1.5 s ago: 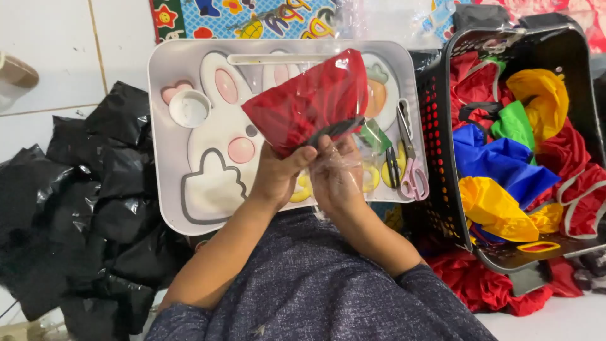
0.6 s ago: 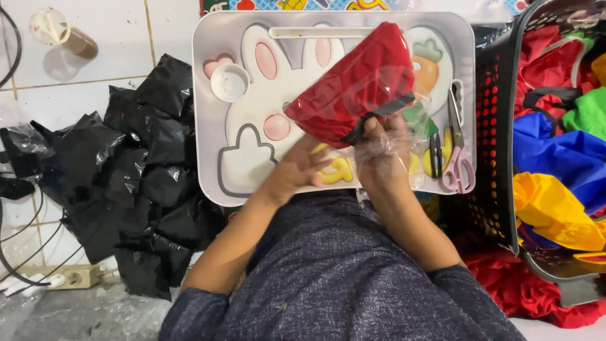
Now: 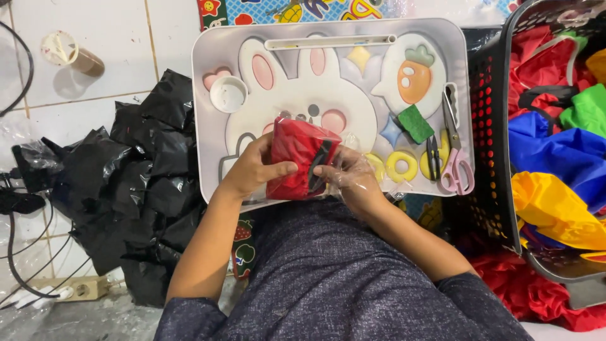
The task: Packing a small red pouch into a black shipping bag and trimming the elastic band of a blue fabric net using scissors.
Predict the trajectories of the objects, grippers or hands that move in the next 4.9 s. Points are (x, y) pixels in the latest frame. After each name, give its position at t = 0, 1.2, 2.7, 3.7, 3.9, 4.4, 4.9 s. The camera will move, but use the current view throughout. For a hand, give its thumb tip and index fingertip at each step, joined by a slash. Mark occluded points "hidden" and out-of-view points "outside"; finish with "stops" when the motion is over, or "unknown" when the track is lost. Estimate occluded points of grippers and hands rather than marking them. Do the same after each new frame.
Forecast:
red pouch in clear plastic wrap: (301, 159) (297, 117) (309, 135) (310, 135) (313, 134) (316, 135) (311, 135)
left hand: (297, 171)/(295, 145) (286, 120)/(282, 116) (245, 120)/(241, 112) (309, 149)/(303, 112) (311, 149)/(304, 112) (310, 147)/(306, 111) (311, 155)/(299, 120)
right hand: (314, 172)/(320, 159) (321, 134)/(344, 99) (305, 163)/(304, 121) (319, 156)/(309, 122) (320, 156)/(309, 122) (314, 173)/(308, 122) (317, 166)/(310, 121)

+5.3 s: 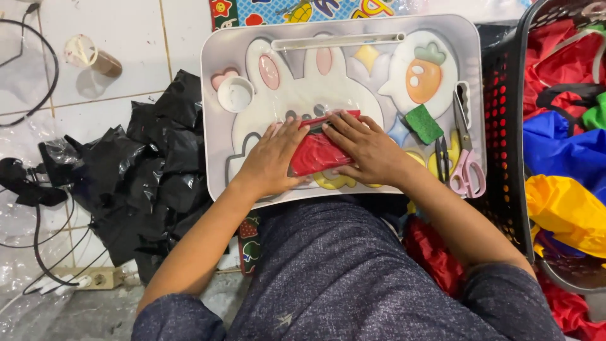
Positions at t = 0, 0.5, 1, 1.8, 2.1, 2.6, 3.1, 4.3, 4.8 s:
red pouch in clear plastic wrap: (320, 146) (323, 142) (325, 102) (317, 97) (310, 93) (319, 84) (323, 74) (337, 75) (338, 70)
left hand: (311, 184)/(309, 125) (300, 160)/(297, 121) (294, 105)/(286, 103) (290, 96)/(281, 96) (261, 81)/(262, 66) (313, 88)/(306, 56) (322, 87)/(308, 52) (332, 82)/(320, 56) (330, 74)/(321, 58)
right hand: (335, 172)/(324, 127) (357, 151)/(347, 133) (351, 102)/(355, 103) (323, 99)/(333, 66) (304, 105)/(308, 69) (304, 106)/(312, 66) (314, 99)/(316, 66) (466, 38)/(464, 38) (430, 76)/(436, 76)

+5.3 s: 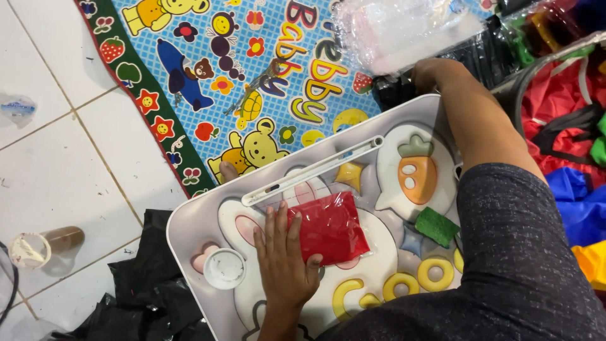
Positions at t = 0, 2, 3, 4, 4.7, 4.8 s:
red pouch in clear plastic wrap: (327, 229) (323, 230) hidden (330, 199) (346, 212) (358, 229)
black plastic shipping bag: hidden (428, 142) (357, 276) (260, 260) (259, 264) (263, 274)
left hand: (319, 249)/(298, 215) (329, 275)/(297, 253) (280, 321)/(240, 304) (271, 301)/(268, 296) (272, 298)/(265, 293) (273, 301)/(271, 298)
right hand: (424, 92)/(421, 91) (485, 100)/(484, 89) (434, 241)/(450, 224) (341, 160)/(337, 137) (355, 213)/(360, 189) (364, 228)/(370, 205)

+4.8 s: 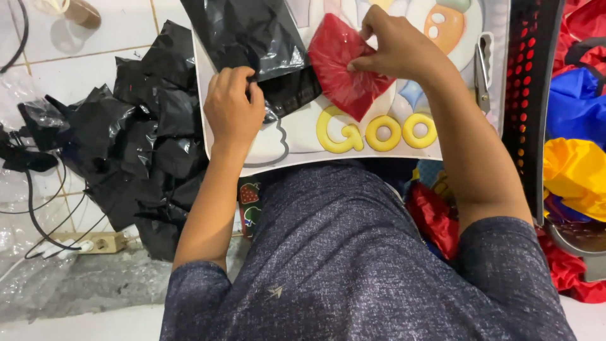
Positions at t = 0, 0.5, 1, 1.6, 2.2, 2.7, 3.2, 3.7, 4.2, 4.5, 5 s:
red pouch in clear plastic wrap: (348, 66) (373, 99) (332, 89) (334, 93) (327, 95) (355, 89) (347, 91) (349, 83) (350, 67) (351, 59) (346, 63)
black plastic shipping bag: (254, 43) (258, 37) (253, 53) (250, 65) (247, 63) (288, 16) (262, 13) (271, 49) (269, 41) (269, 26) (262, 31)
left hand: (250, 86)/(251, 75) (282, 61)/(280, 50) (301, 84)/(301, 77) (293, 94)/(295, 87) (292, 106)/(287, 98) (318, 90)/(321, 78) (304, 93)/(310, 86) (324, 96)/(318, 87) (324, 94)/(328, 91) (322, 93)/(314, 81) (317, 88)/(316, 70)
right hand: (354, 66)/(369, 36) (390, 104)/(395, 83) (351, 91)/(351, 75) (347, 92)/(384, 59) (342, 93)/(358, 72) (371, 91)/(388, 69) (365, 90)/(400, 63) (332, 115)/(367, 70) (324, 90)/(365, 61) (326, 77)/(367, 53) (338, 74)/(357, 54)

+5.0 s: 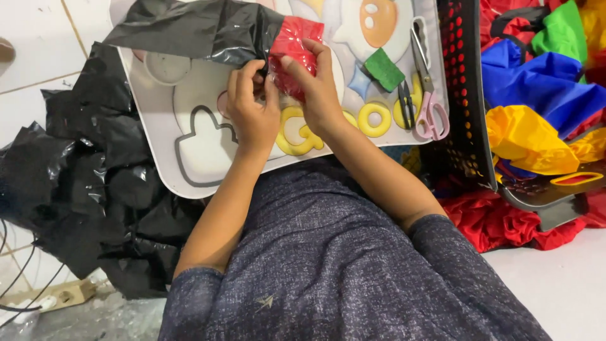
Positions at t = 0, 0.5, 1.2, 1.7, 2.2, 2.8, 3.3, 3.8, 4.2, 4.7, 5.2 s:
red pouch in clear plastic wrap: (294, 54) (296, 46) (304, 45) (316, 62) (316, 66) (318, 79) (311, 84) (301, 90) (312, 80) (326, 68) (312, 72)
black plastic shipping bag: (199, 30) (208, 43) (222, 47) (237, 43) (231, 46) (204, 64) (206, 53) (206, 67) (227, 26) outside (246, 5)
left hand: (269, 82)/(264, 63) (280, 93)/(257, 71) (282, 81)/(272, 67) (290, 98)/(282, 73) (289, 113)/(285, 100) (306, 64)/(297, 47) (305, 71)/(306, 53) (314, 72)/(311, 70) (341, 69)/(338, 73) (271, 60)/(235, 43) (288, 58)/(268, 43)
right hand: (288, 65)/(303, 43) (292, 51)/(301, 38) (306, 72)/(340, 27) (304, 84)/(314, 57) (316, 78)/(324, 44) (324, 95)/(318, 73) (328, 95)/(317, 86) (318, 90)/(308, 93) (310, 99)/(315, 104) (325, 58)/(324, 57) (320, 57)/(321, 46)

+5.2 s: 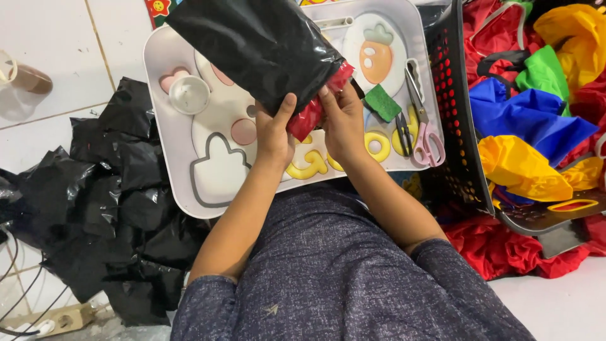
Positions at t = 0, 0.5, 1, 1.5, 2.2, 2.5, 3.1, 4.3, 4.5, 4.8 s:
red pouch in clear plastic wrap: (316, 102) (322, 99) (322, 92) (321, 89) hidden hidden (293, 133) hidden hidden hidden
black plastic shipping bag: (260, 47) (269, 53) (291, 52) (278, 55) (241, 65) (234, 56) (256, 64) (299, 87) (297, 90) (311, 106)
left hand: (296, 90)/(278, 78) (309, 96)/(281, 78) (301, 126)/(302, 101) (311, 131)/(310, 138) (327, 109)/(330, 96) (334, 112)/(340, 92) (244, 79)/(238, 64) (311, 122)/(292, 96) (288, 115)/(271, 90) (242, 113)/(244, 81)
right hand: (324, 90)/(324, 81) (322, 93)/(323, 79) (330, 80)/(325, 72) (324, 77)/(323, 68) (300, 112)/(299, 120) (297, 106)/(297, 109) (303, 110)/(306, 92) (304, 106)/(305, 94) stops

